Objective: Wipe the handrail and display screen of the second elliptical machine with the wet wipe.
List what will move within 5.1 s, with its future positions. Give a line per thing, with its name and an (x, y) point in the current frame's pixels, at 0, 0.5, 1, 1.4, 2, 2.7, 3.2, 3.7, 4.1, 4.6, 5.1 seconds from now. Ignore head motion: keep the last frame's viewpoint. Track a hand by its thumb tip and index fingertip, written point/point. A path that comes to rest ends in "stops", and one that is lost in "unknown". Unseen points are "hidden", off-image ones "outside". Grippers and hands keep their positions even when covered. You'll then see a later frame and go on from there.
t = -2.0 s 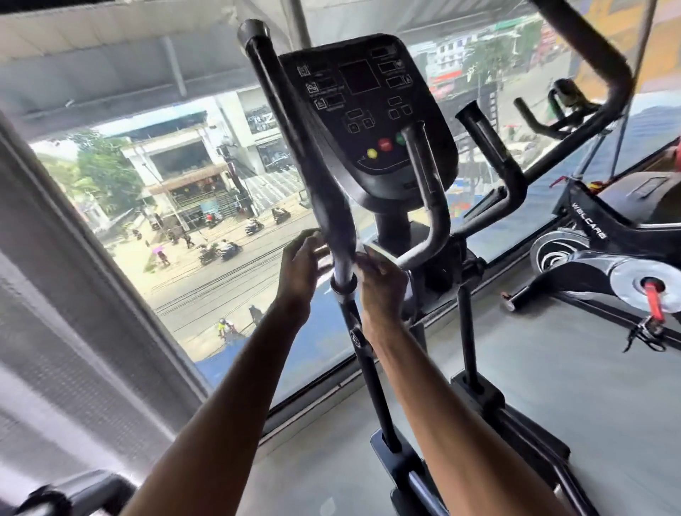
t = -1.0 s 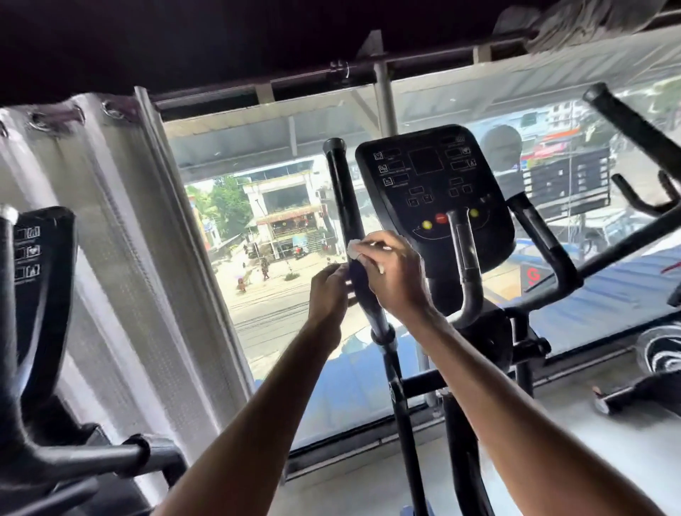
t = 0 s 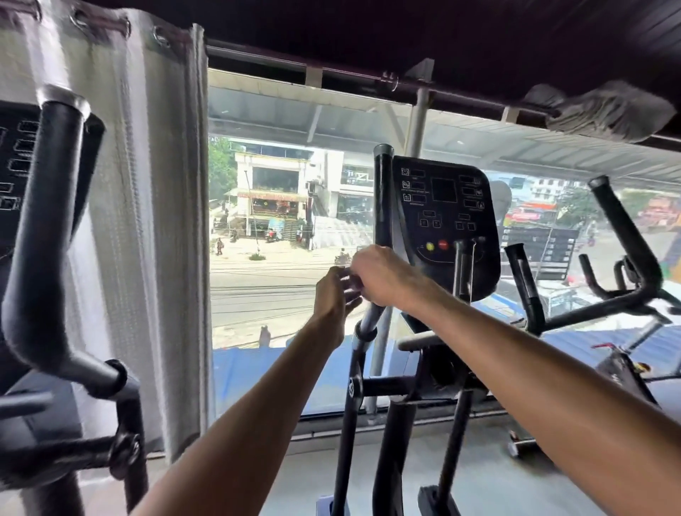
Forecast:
white wet wipe: (333, 264) (289, 303) (188, 405) (84, 491) outside outside outside outside (44, 384) (30, 213) (69, 79)
left hand: (341, 280)/(358, 277) (287, 311)/(286, 309) (158, 400)/(148, 392) outside/(39, 483) outside outside outside outside (28, 387)/(7, 388) (34, 228)/(37, 241) (52, 163)/(35, 157)
right hand: (366, 276)/(362, 278) (293, 309)/(292, 308) (200, 405)/(199, 398) (93, 486)/(95, 474) outside outside outside outside (81, 345)/(121, 323) (22, 235)/(36, 234) (80, 95)/(91, 107)

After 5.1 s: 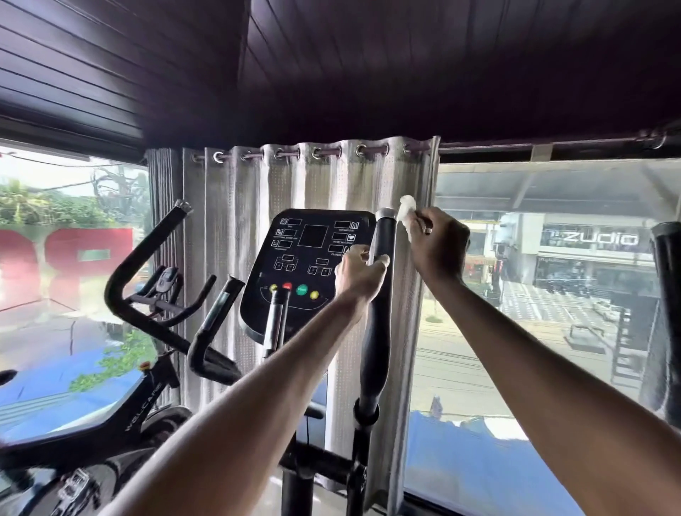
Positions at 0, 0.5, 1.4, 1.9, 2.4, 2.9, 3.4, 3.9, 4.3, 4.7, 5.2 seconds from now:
white wet wipe: (406, 207) (378, 222) (373, 225) (384, 222) (392, 234) (393, 238) (374, 241) (403, 221) (365, 212) (392, 232) (395, 255)
left hand: (388, 257)/(374, 252) (394, 256)/(392, 255) (386, 256)/(383, 249) (388, 260)/(380, 252) (394, 263)/(383, 257) (392, 263)/(382, 263) (379, 279)/(385, 282) (394, 255)/(390, 252) (391, 261)/(396, 264) (385, 262)/(387, 264) (383, 262)/(388, 263)
right hand: (411, 216)/(414, 221) (380, 231)/(378, 234) (375, 231)/(372, 227) (392, 231)/(391, 220) (395, 237)/(395, 229) (397, 243)/(397, 235) (377, 247)/(375, 240) (406, 228)/(408, 223) (372, 211)/(372, 206) (392, 229)/(389, 227) (398, 250)/(394, 248)

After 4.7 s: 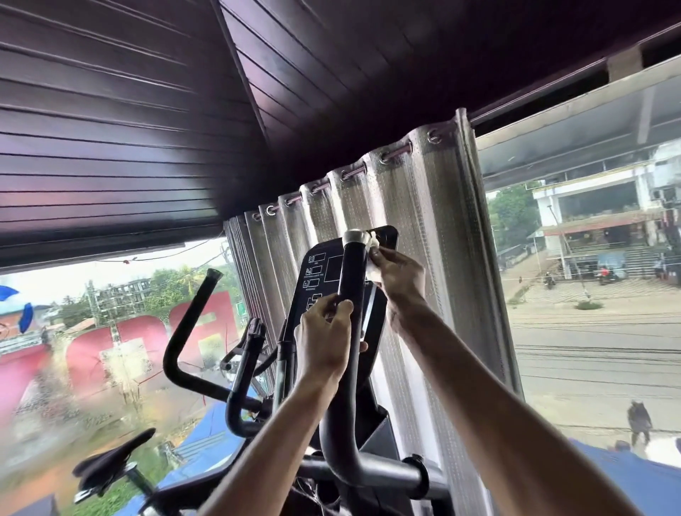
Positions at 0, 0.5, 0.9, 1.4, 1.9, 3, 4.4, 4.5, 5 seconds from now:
white wet wipe: (372, 255) (368, 287) (344, 269) (329, 285) (330, 289) (324, 307) (336, 258) (336, 266) (331, 309)
left hand: (350, 301)/(356, 302) (344, 301)/(352, 301) (339, 331)/(355, 340) (342, 339)/(356, 348) (338, 367)/(355, 383) (333, 398)/(335, 415) (335, 345)/(340, 338) (337, 347)/(342, 339) (337, 359)/(341, 345)
right hand: (369, 252)/(369, 249) (367, 280)/(367, 277) (349, 277)/(347, 271) (334, 291)/(332, 287) (329, 293)/(327, 289) (335, 309)/(329, 302) (346, 258)/(346, 252) (342, 258)/(347, 257) (329, 303)/(333, 299)

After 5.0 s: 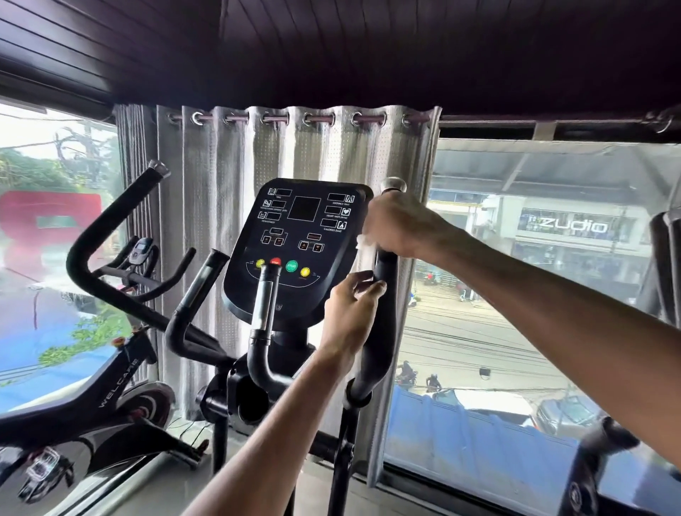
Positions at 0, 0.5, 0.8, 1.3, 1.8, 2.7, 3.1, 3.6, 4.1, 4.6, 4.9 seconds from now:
white wet wipe: (364, 241) (381, 268) (392, 262) (394, 252) (404, 269) (382, 257) (380, 259) (378, 262) (378, 269) (378, 278) (361, 279)
left hand: (382, 284)/(378, 274) (376, 267)/(374, 261) (381, 259)/(377, 266) (369, 266)/(371, 269) (375, 280)/(376, 281) (376, 298)/(378, 295) (380, 308)/(377, 307) (381, 316)/(374, 303) (381, 319)/(378, 307) (383, 317)/(380, 315) (379, 326)/(383, 322)
right hand: (365, 236)/(368, 234) (385, 272)/(385, 260) (406, 261)/(409, 252) (395, 266)/(397, 257) (405, 266)/(400, 262) (387, 269)/(382, 260) (372, 244)/(376, 258) (380, 275)/(375, 266) (387, 310)/(383, 298) (385, 292)/(376, 281) (371, 284)/(367, 291)

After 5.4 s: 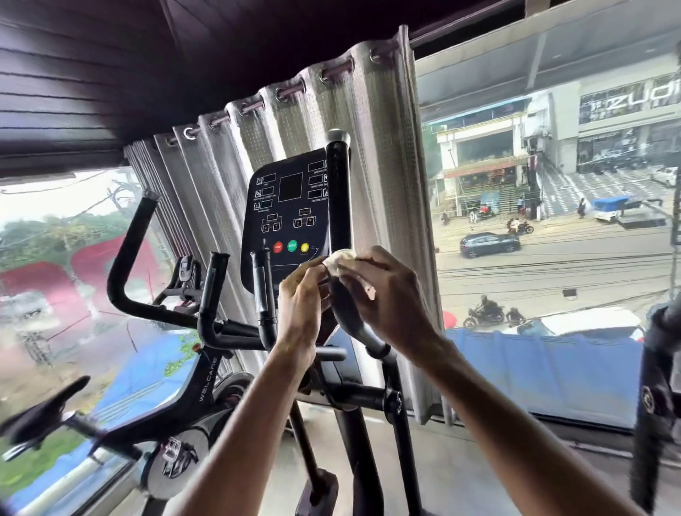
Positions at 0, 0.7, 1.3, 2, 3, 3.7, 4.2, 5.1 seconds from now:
white wet wipe: (339, 261) (356, 277) (336, 248) hidden (333, 287) (370, 328) (370, 333) (361, 310)
left hand: (324, 270)/(339, 262) (333, 269)/(339, 262) (309, 273)/(337, 283) (292, 290)/(334, 298) (303, 301)/(335, 313) (329, 289)/(343, 298) (353, 298)/(350, 305) (350, 296)/(349, 316)
right hand: (346, 270)/(344, 256) (361, 279)/(362, 273) (346, 260)/(337, 256) (304, 268)/(314, 265) (339, 299)/(338, 284) (367, 335)/(373, 330) (372, 330)/(378, 320) (361, 311)/(358, 306)

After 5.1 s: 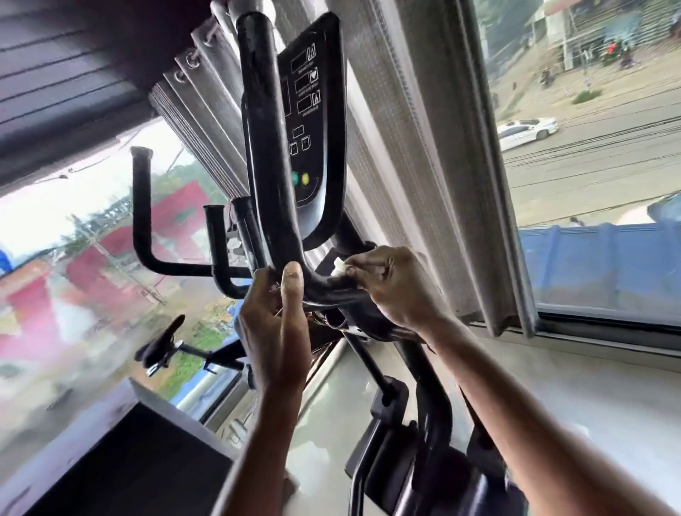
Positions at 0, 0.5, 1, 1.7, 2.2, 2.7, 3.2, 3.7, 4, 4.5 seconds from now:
white wet wipe: (339, 267) (358, 271) (318, 267) (385, 269) (394, 273) (396, 299) (394, 295) (378, 291) (343, 298) (254, 291)
left hand: (288, 267)/(302, 289) (335, 286)/(327, 280) (344, 288)/(331, 276) (362, 291)/(363, 280) (362, 291)/(361, 284) (364, 290)/(373, 290) (348, 305)/(350, 288) (323, 306)/(330, 309) (288, 303)/(316, 310) (292, 295)/(327, 291)
right hand: (339, 269)/(336, 262) (369, 279)/(368, 270) (340, 269)/(336, 261) (392, 275)/(391, 269) (398, 276)/(398, 271) (394, 286)/(398, 280) (390, 287)/(395, 290) (371, 291)/(380, 289) (337, 294)/(344, 291) (269, 304)/(256, 294)

